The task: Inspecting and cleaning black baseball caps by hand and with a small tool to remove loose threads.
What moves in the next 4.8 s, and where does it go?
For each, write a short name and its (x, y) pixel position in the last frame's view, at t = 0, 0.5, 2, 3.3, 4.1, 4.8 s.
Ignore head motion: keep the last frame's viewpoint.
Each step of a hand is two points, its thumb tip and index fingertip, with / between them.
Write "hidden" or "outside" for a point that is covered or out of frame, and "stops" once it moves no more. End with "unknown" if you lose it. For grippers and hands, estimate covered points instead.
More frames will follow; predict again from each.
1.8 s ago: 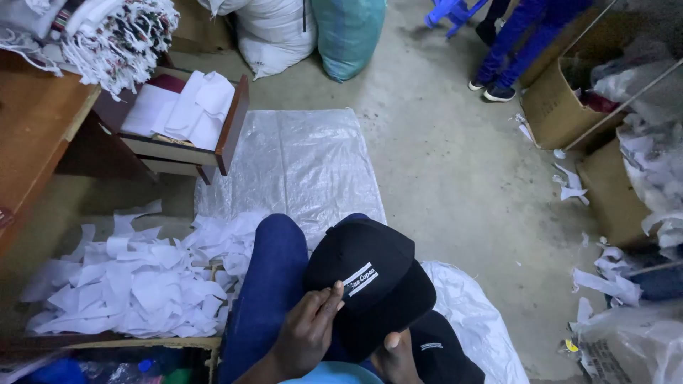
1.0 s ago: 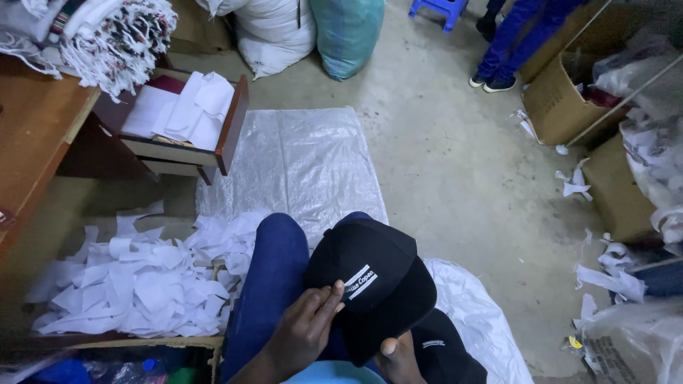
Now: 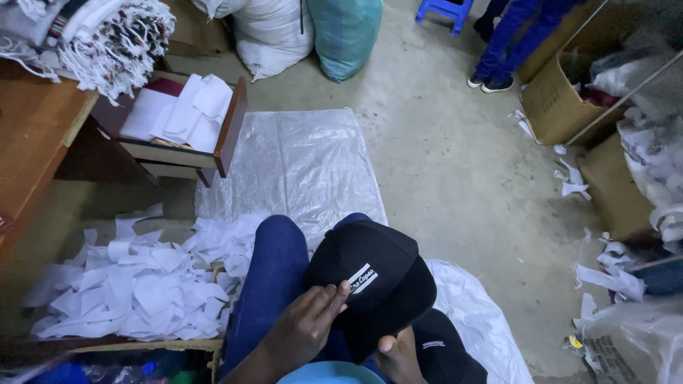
black baseball cap with white logo: (369, 286) (369, 286) (329, 287) (344, 344) (343, 350) (342, 352)
left hand: (341, 310)/(346, 281) (338, 306)/(347, 280) (276, 267)/(302, 252) (319, 354)/(333, 314) (303, 358)/(325, 328) (311, 364)/(328, 336)
right hand: (389, 341)/(386, 288) (384, 345)/(382, 292) (368, 284)/(363, 255) (375, 338)/(373, 303) (376, 347)/(373, 315) (378, 348)/(371, 322)

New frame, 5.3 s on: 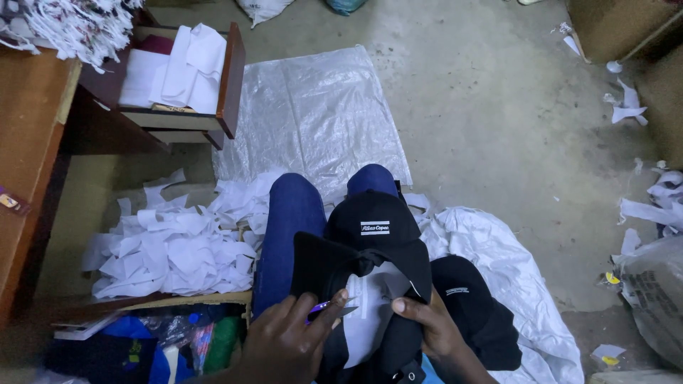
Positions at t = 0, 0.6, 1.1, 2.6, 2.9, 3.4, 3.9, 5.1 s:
black baseball cap with white logo: (363, 307) (365, 306) (367, 306) (367, 306) (368, 305) (368, 305) (367, 305) (371, 281)
purple thread snips: (328, 306) (329, 308) (330, 307) (329, 305) (329, 304) (332, 304) (330, 303) (343, 290)
left hand: (322, 325)/(342, 293) (331, 323)/(347, 295) (326, 328)/(350, 298) (320, 322)/(349, 298) (322, 321)/(351, 296) (323, 324)/(348, 300) (325, 318)/(346, 298) (333, 299)/(344, 272)
right hand: (399, 305)/(393, 280) (403, 305)/(390, 289) (402, 304)/(392, 302) (402, 306)/(393, 286) (404, 307)/(396, 295) (404, 306)/(392, 281) (402, 305)/(395, 274) (408, 288)/(399, 256)

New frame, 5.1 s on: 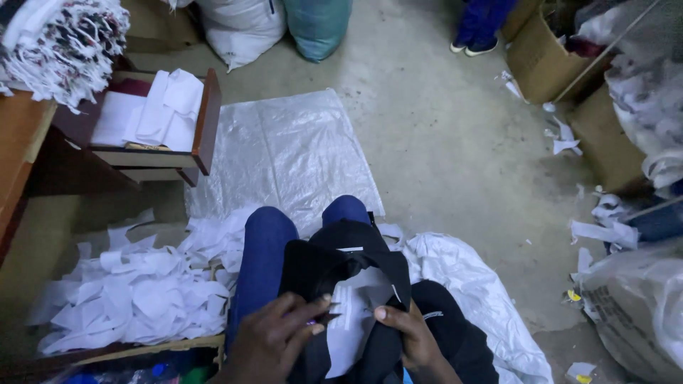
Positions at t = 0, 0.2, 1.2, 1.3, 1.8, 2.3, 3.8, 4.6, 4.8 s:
black baseball cap with white logo: (347, 309) (349, 289) (361, 270) (357, 274) (347, 281) (344, 281) (339, 283) stops
purple thread snips: (318, 318) (240, 279) (321, 297) (308, 297) (304, 302) (301, 299) (295, 300) stops
left hand: (309, 328)/(319, 301) (278, 289)/(255, 241) (337, 311)/(344, 277) (320, 309)/(325, 277) (315, 313)/(322, 285) (306, 314)/(319, 287) (297, 317)/(314, 292) stops
right hand: (382, 312)/(372, 283) (390, 290)/(378, 263) (399, 305)/(374, 269) (400, 317)/(373, 276) (390, 332)/(370, 276) (388, 338)/(369, 279) (383, 337)/(364, 278) stops

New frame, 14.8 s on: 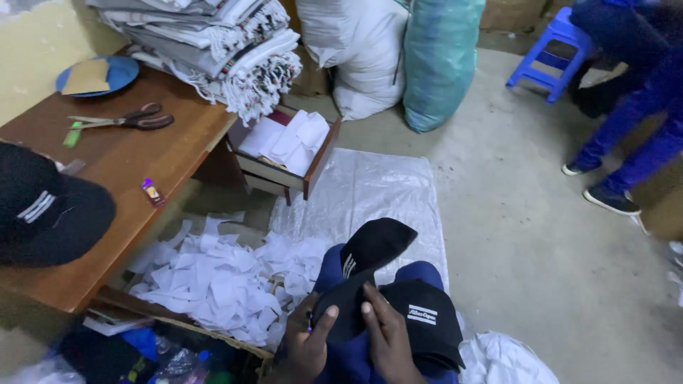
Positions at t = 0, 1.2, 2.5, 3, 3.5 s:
black baseball cap with white logo: (357, 272) (232, 136) stops
black baseball cap with white logo: (423, 320) (427, 325) (438, 324) (420, 307) (405, 289)
purple thread snips: (309, 318) hidden (356, 312) (344, 300) (315, 286)
left hand: (335, 312)/(337, 298) (391, 328)/(398, 322) (383, 314)/(391, 311) (369, 301)/(378, 294) (340, 284)/(345, 273)
right hand: (365, 309)/(362, 286) (432, 362)/(430, 349) (434, 319)/(429, 295) (408, 324)/(406, 300) (479, 314)/(491, 305)

